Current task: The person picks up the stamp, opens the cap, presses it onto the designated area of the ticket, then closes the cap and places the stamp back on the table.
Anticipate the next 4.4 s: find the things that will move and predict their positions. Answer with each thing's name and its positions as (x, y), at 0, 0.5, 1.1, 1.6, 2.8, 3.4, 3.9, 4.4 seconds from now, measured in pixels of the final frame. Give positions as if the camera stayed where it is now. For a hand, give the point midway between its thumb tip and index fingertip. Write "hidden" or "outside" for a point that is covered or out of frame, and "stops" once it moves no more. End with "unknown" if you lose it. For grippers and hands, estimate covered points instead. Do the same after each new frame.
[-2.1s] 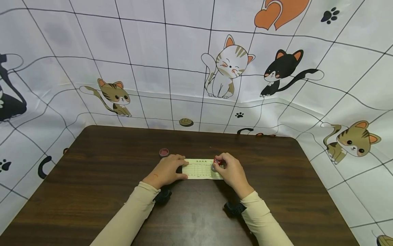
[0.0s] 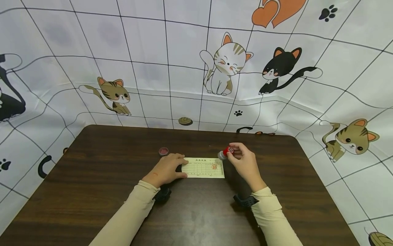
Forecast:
left hand: (186, 169) (185, 166) (185, 166) (175, 150) (161, 151) (161, 150) (165, 147) (167, 146)
right hand: (225, 149) (230, 147) stops

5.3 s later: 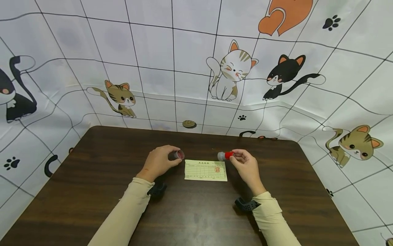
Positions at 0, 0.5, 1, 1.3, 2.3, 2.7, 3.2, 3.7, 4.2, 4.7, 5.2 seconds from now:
red and gray stamp: (226, 156) (223, 154) (212, 156) (210, 157) (208, 157) (208, 157) (208, 158) (206, 160) (207, 161) (207, 162) (219, 158)
round gray stamp cap: (179, 154) (186, 158) (190, 159) (191, 158) (195, 157) (196, 157) (196, 157) (197, 160) (198, 160) (199, 161) (211, 158)
left hand: (178, 154) (185, 158) (189, 159) (191, 157) (193, 158) (194, 158) (195, 157) (196, 161) (197, 161) (198, 161) (193, 163)
right hand: (228, 154) (225, 153) (215, 155) (213, 156) (211, 159) (211, 159) (211, 159) (208, 161) (208, 161) (208, 162) (220, 157)

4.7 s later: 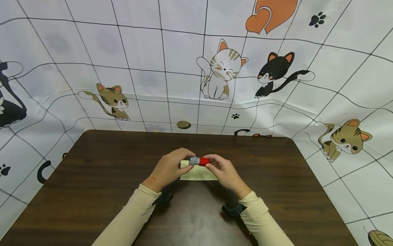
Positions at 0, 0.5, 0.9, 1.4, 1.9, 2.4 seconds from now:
red and gray stamp: (201, 161) (213, 157) (225, 154) (233, 152) (235, 155) (236, 156)
round gray stamp cap: (193, 161) (205, 157) (218, 154) (228, 153) (233, 159) (233, 161)
left hand: (192, 161) (188, 164) (184, 168) stops
right hand: (202, 162) (214, 156) (226, 152) (234, 150) (233, 151) (234, 153)

